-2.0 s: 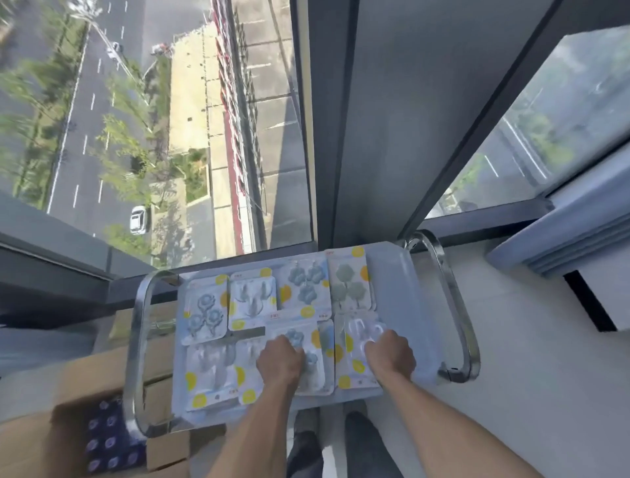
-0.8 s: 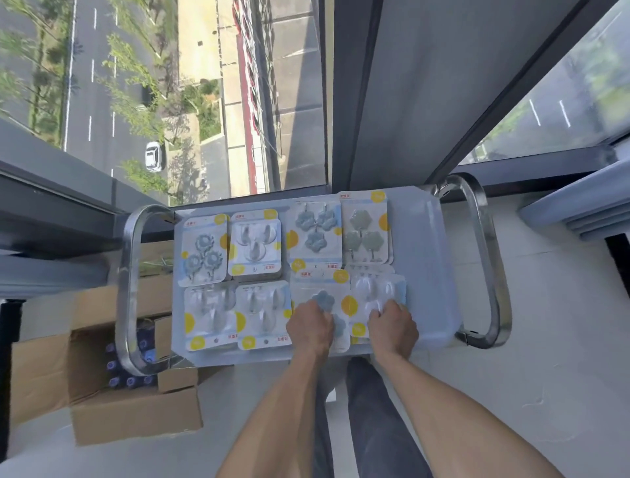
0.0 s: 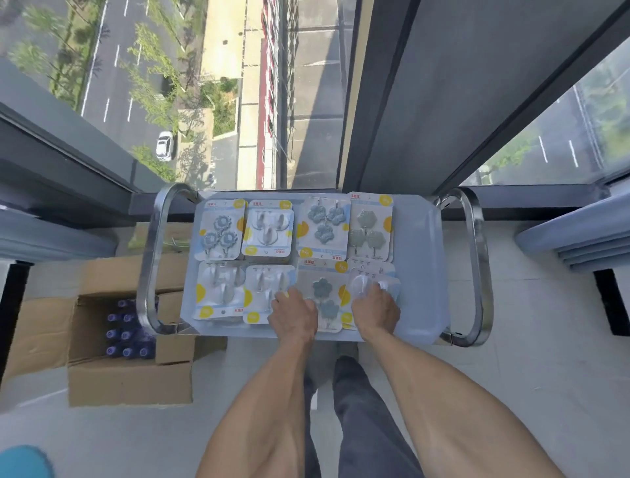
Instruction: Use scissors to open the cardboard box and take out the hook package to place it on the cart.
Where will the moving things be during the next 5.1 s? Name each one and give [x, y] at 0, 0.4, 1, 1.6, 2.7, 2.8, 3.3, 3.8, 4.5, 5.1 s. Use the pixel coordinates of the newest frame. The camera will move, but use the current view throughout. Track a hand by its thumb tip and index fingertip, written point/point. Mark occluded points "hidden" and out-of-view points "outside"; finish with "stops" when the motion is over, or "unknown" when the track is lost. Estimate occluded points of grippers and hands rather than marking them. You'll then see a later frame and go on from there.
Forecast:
white hook package with yellow dots: hidden hidden hidden [96, 306] [122, 301] [125, 303] [124, 317] [109, 330] outside outside
white hook package with yellow dots: hidden hidden hidden hidden [168, 303] [170, 302] [164, 311] [145, 337] [40, 356] outside
left hand: [304, 300]/[294, 296] [198, 351]/[192, 343] outside [70, 374]/[79, 366] [144, 309]/[147, 301] [145, 311]/[148, 302] [134, 317]/[139, 309] [123, 335]/[120, 333] [3, 352]/[8, 349] outside
right hand: [368, 298]/[371, 291] [281, 306]/[278, 312] [51, 431]/[62, 427] [104, 368]/[113, 367] [180, 314]/[185, 306] [182, 307]/[188, 301] [173, 310]/[181, 313] [146, 342]/[151, 344] [56, 361]/[66, 362] outside/[120, 477]

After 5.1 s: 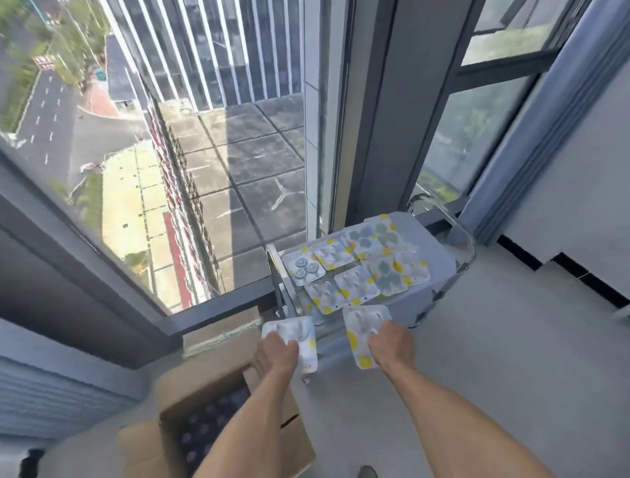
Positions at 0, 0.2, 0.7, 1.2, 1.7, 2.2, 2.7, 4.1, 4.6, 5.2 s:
white hook package with yellow dots: [291, 343] [326, 333] [336, 296] [323, 291] [323, 296] [326, 286] stops
white hook package with yellow dots: [367, 333] [400, 323] [374, 299] [363, 285] [357, 292] [355, 280] stops
left hand: [290, 342]/[284, 347] [326, 332]/[320, 340] [338, 295]/[337, 302] [325, 283]/[320, 290] [330, 284]/[325, 290] [314, 268]/[309, 271] [211, 336]/[207, 340] [237, 387]/[238, 386] [270, 384]/[268, 378] [241, 396]/[243, 391]
right hand: [374, 330]/[382, 332] [414, 324]/[418, 321] [386, 293]/[389, 294] [369, 271]/[373, 274] [364, 279]/[365, 280] [353, 256]/[351, 253] [263, 303]/[257, 299] [272, 387]/[282, 377] [280, 378]/[285, 366] [263, 378]/[265, 378]

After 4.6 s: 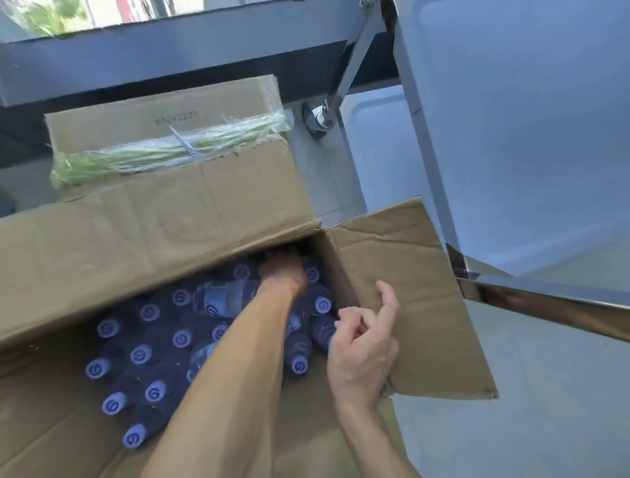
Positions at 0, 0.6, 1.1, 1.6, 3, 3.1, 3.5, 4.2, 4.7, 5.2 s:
white hook package with yellow corner: hidden [277, 292] [196, 363] [211, 373] hidden hidden hidden hidden hidden hidden
left hand: [297, 277]/[291, 259] [233, 331]/[239, 320] [173, 399]/[178, 390] [179, 414]/[177, 414] unknown
right hand: [359, 313]/[380, 283] [306, 304]/[306, 294] [206, 393]/[226, 380] [224, 390]/[234, 383] unknown

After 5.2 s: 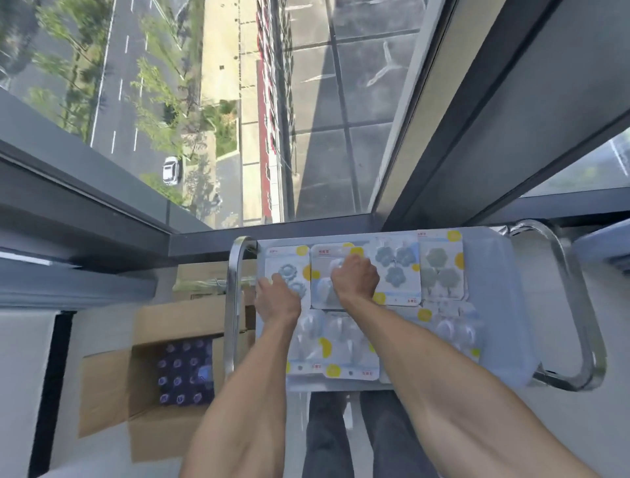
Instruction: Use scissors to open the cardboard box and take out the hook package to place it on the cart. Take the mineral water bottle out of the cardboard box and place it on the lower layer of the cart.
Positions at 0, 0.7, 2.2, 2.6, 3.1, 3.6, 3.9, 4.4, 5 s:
white hook package with yellow corner: [337, 275] [284, 279] [286, 286] [286, 286] [286, 286] [286, 286] hidden hidden hidden
open cardboard box: [182, 373] [182, 373] [182, 373] [182, 373] [182, 373] [182, 373] [182, 373] [193, 386] [188, 411]
left hand: [288, 292]/[277, 280] [221, 266]/[209, 249] outside outside outside outside [148, 447]/[153, 434] [195, 427]/[196, 415] [191, 455]/[188, 445]
right hand: [346, 271]/[347, 273] [291, 276]/[294, 279] outside outside outside outside [170, 437]/[177, 427] [200, 417]/[204, 410] [194, 446]/[204, 436]

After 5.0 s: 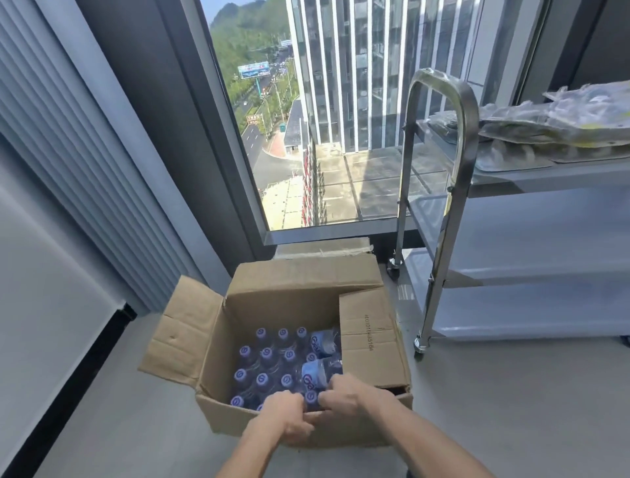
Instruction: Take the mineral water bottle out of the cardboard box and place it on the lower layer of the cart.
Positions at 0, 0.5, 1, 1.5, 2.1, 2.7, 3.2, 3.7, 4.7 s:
open cardboard box: [300, 363] [304, 358] [300, 362] [287, 375] stops
water bottle with blue label: [320, 372] [320, 372] [320, 372] [320, 372] [317, 375] [291, 350] [334, 342] [480, 335] [612, 335]
water bottle with blue label: [327, 341] [327, 341] [327, 341] [327, 341] [313, 350] [316, 336] [362, 339] [483, 357] outside
left hand: [309, 429]/[298, 424] [232, 348]/[197, 329] [210, 346]/[201, 340] [188, 355]/[178, 344] [309, 384]/[302, 358] [308, 361]/[288, 354] [342, 340]/[358, 343] [537, 333]/[510, 334] outside
right hand: [321, 398]/[329, 401] [369, 330]/[381, 296] [376, 343]/[378, 311] [361, 338]/[361, 313] [336, 332]/[330, 327] [321, 314]/[326, 314] [373, 294]/[373, 316] [550, 319]/[549, 326] outside

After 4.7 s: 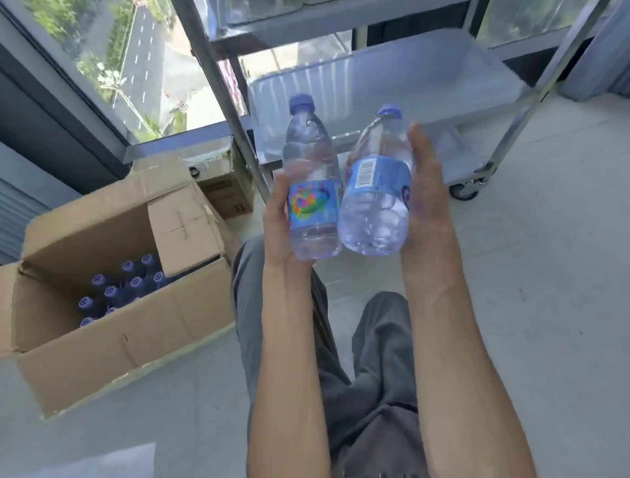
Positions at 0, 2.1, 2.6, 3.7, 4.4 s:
water bottle with blue label: [312, 182] [317, 245] [316, 236] [281, 116] [281, 94]
water bottle with blue label: [378, 185] [381, 173] [379, 174] [319, 90] [309, 69]
left hand: [301, 172]/[333, 173] [309, 230]/[334, 235] [316, 222]/[325, 235] [281, 114]/[279, 116] [284, 108]/[268, 93]
right hand: [394, 128]/[370, 139] [374, 153]/[381, 167] [377, 157]/[368, 171] [315, 113]/[324, 110] [302, 119]/[325, 88]

